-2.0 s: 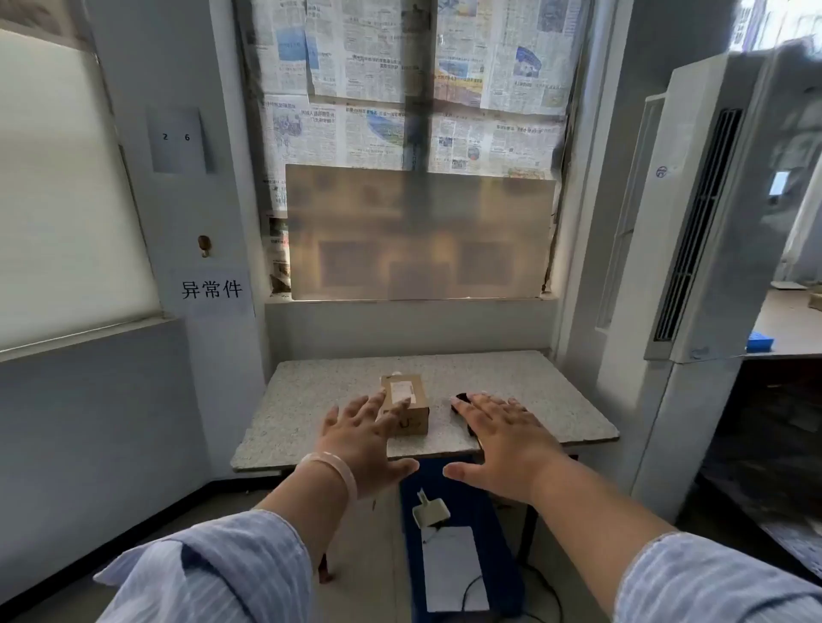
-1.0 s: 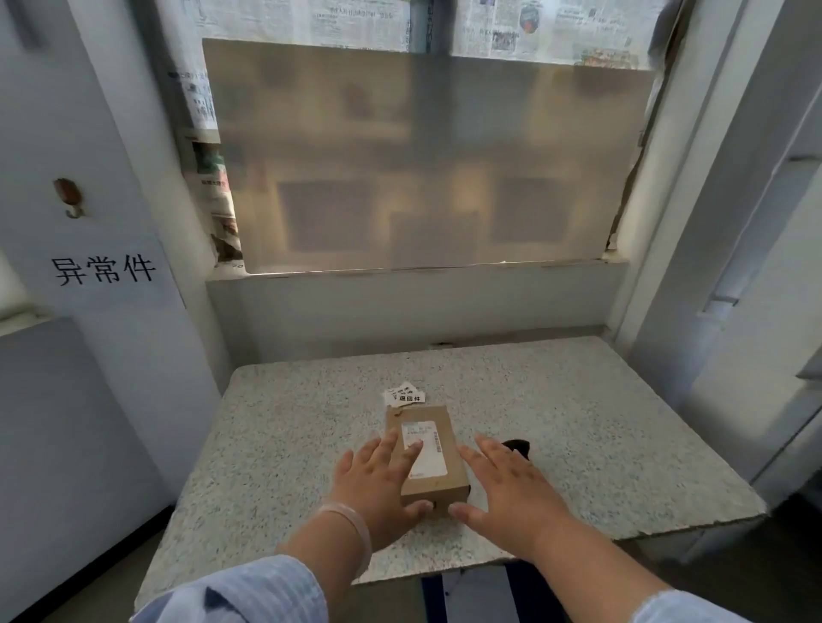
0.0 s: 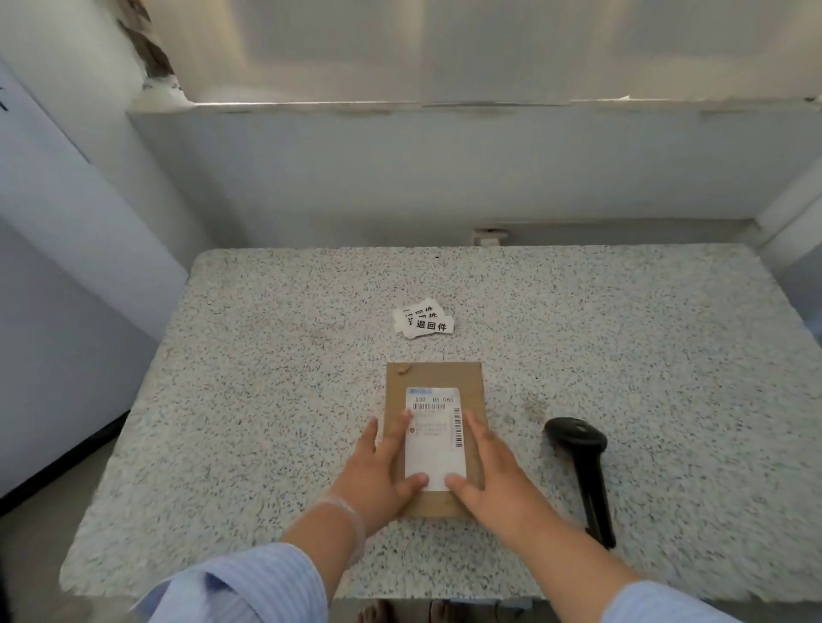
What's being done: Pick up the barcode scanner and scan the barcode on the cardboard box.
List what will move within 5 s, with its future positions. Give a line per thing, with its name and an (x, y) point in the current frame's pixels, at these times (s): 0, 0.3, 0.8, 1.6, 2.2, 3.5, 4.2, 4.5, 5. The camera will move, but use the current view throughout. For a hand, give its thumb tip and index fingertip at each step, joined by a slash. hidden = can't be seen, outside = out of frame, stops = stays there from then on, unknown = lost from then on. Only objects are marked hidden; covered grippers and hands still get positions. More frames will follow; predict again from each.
cardboard box with shipping label: (435, 439) (435, 429) (449, 407) (441, 415) (442, 401) (443, 421) (439, 463) stops
black barcode scanner: (586, 465) (586, 465) (586, 465) (581, 454) (530, 448) (545, 457) (558, 473) (559, 482) (555, 488)
left hand: (425, 474)/(408, 407) (425, 463)/(403, 394) (440, 449)/(411, 375) (437, 455)/(407, 387) (442, 448)/(410, 374) (435, 470)/(404, 394) (435, 506)/(407, 435) (436, 511)/(405, 436) (406, 380)/(390, 344)
right hand: (443, 473)/(466, 405) (446, 462)/(470, 397) (504, 422)/(528, 376) (557, 447)/(591, 406) (504, 449)/(548, 391) (517, 462)/(562, 407) (536, 472)/(568, 435) (538, 483)/(575, 440) (483, 383)/(487, 359)

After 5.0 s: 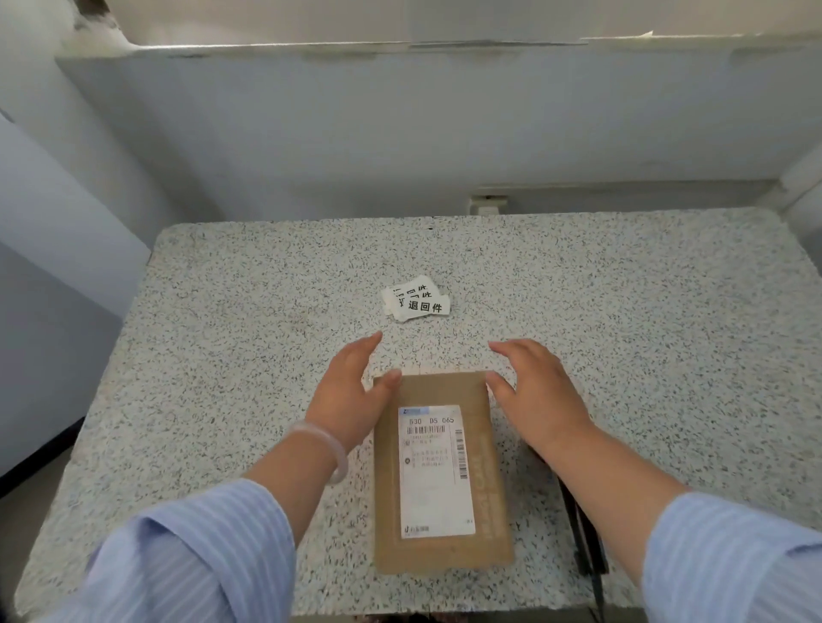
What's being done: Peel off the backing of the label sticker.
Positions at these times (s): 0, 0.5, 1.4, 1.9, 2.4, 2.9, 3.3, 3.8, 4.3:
white label sticker with black characters: (426, 306) (426, 306) (453, 313) (443, 322) (439, 361) (440, 380) (479, 396) (484, 406) (480, 417)
left hand: (398, 368)/(379, 327) (411, 319)/(412, 299) (415, 309)/(410, 293) (423, 318)/(420, 320) (404, 354)/(407, 360) (416, 367)/(402, 324) (494, 400)/(484, 385) (492, 413)/(479, 398) (476, 403)/(479, 414)
right hand: (487, 369)/(490, 341) (441, 303)/(445, 288) (466, 306)/(465, 306) (464, 313)/(461, 306) (486, 351)/(480, 354) (484, 373)/(484, 381) (477, 392)/(470, 398) (487, 396)/(480, 400) (484, 406)/(477, 412)

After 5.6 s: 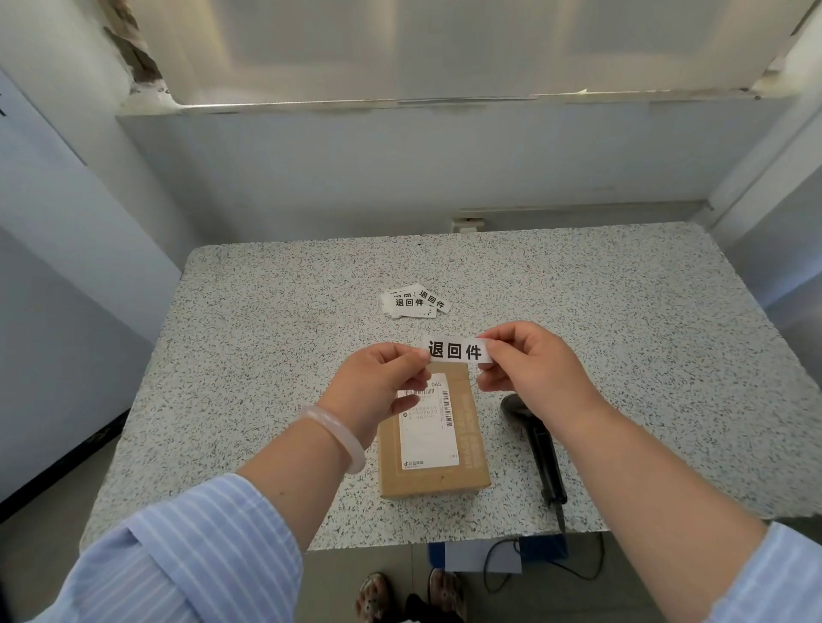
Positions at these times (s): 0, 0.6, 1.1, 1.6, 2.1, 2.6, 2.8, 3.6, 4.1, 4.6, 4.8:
white label sticker with black characters: (456, 351) (465, 352) (466, 350) (445, 363) (450, 370) (447, 369) (446, 362) (454, 369) stops
left hand: (430, 354)/(429, 362) (437, 369)/(440, 364) (438, 367)/(442, 365) (448, 366)/(450, 369) (449, 368)/(457, 370) (447, 365)/(445, 373) (450, 365)/(454, 369) (457, 360)/(453, 370) (447, 364)/(454, 362) stops
right hand: (488, 344)/(479, 342) (498, 345)/(486, 343) (490, 343)/(495, 315) (448, 368)/(448, 356) (453, 369)/(450, 363) (454, 370)/(446, 363) (449, 369)/(449, 359) (455, 364)/(446, 357) (461, 357)/(453, 347) stops

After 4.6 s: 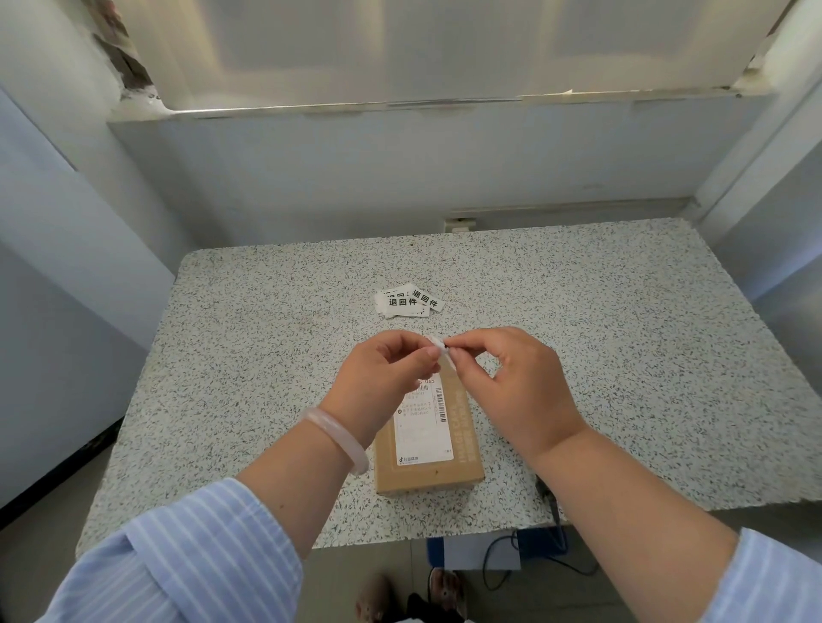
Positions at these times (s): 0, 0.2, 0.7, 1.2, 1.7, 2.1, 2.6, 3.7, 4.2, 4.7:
left hand: (441, 349)/(440, 354) (438, 352)/(442, 356) (440, 353)/(442, 356) (440, 358)/(448, 361) (437, 359)/(443, 361) (440, 363)/(447, 369) (431, 355)/(435, 354) (434, 354)/(441, 352) (428, 329)/(435, 341) (429, 348)/(442, 351)
right hand: (453, 351)/(448, 340) (452, 351)/(446, 341) (446, 354)/(444, 345) (444, 354)/(443, 356) (443, 359)/(441, 354) (447, 357)/(448, 368) (456, 344)/(450, 345) (449, 332)/(433, 322) (440, 345)/(442, 347) (449, 340)/(447, 342)

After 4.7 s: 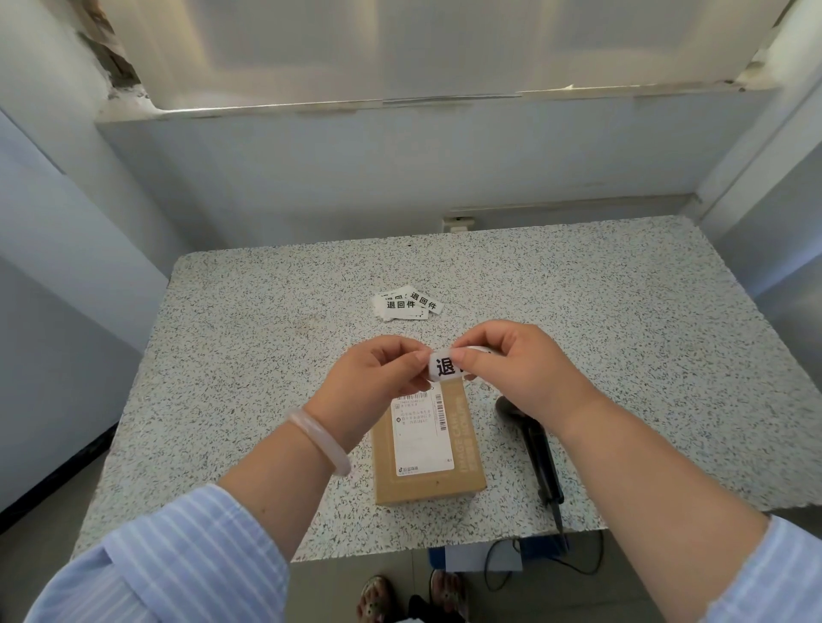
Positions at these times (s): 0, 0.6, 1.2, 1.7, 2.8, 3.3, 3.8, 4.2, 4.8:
white label sticker with black characters: (455, 364) (458, 357) (459, 337) (464, 292) (441, 285) (437, 305) (436, 335) (439, 346) (434, 336)
left hand: (429, 359)/(442, 364) (433, 359)/(442, 362) (437, 353)/(442, 345) (447, 308)/(451, 304) (429, 300)/(431, 302) (404, 308)/(405, 300) (436, 322)/(442, 317) (442, 333)/(451, 331) (430, 321)/(438, 317)
right hand: (449, 352)/(447, 354) (454, 345)/(452, 349) (458, 327)/(455, 335) (461, 284)/(459, 283) (437, 309)/(436, 288) (477, 299)/(472, 303) (468, 310)/(458, 326) (466, 325)/(462, 338) (462, 346)/(457, 348)

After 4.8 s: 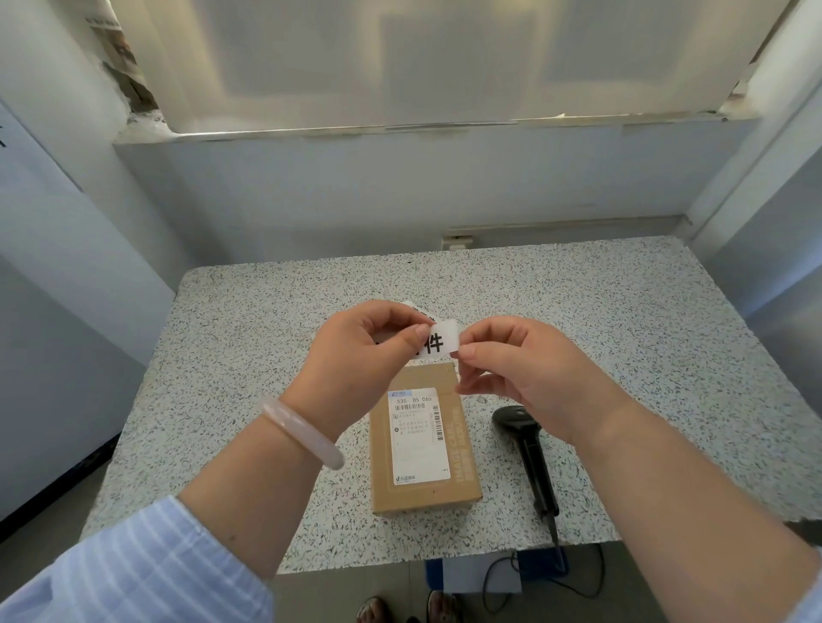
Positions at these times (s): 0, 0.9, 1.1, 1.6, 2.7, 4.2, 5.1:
white label sticker with black characters: (429, 343) (446, 348) (446, 350) (451, 362) (433, 357) (467, 339) (437, 336)
left hand: (425, 329)/(433, 325) (452, 336)/(454, 330) (447, 334)/(451, 329) (447, 335)/(450, 327) (448, 336)/(448, 333) (415, 342)/(431, 352) (425, 337)/(424, 341)
right hand: (456, 353)/(451, 354) (447, 340)/(443, 340) (447, 340)/(445, 340) (443, 333)/(443, 336) (467, 328)/(460, 342) (462, 334)/(460, 331) (444, 331)/(452, 320)

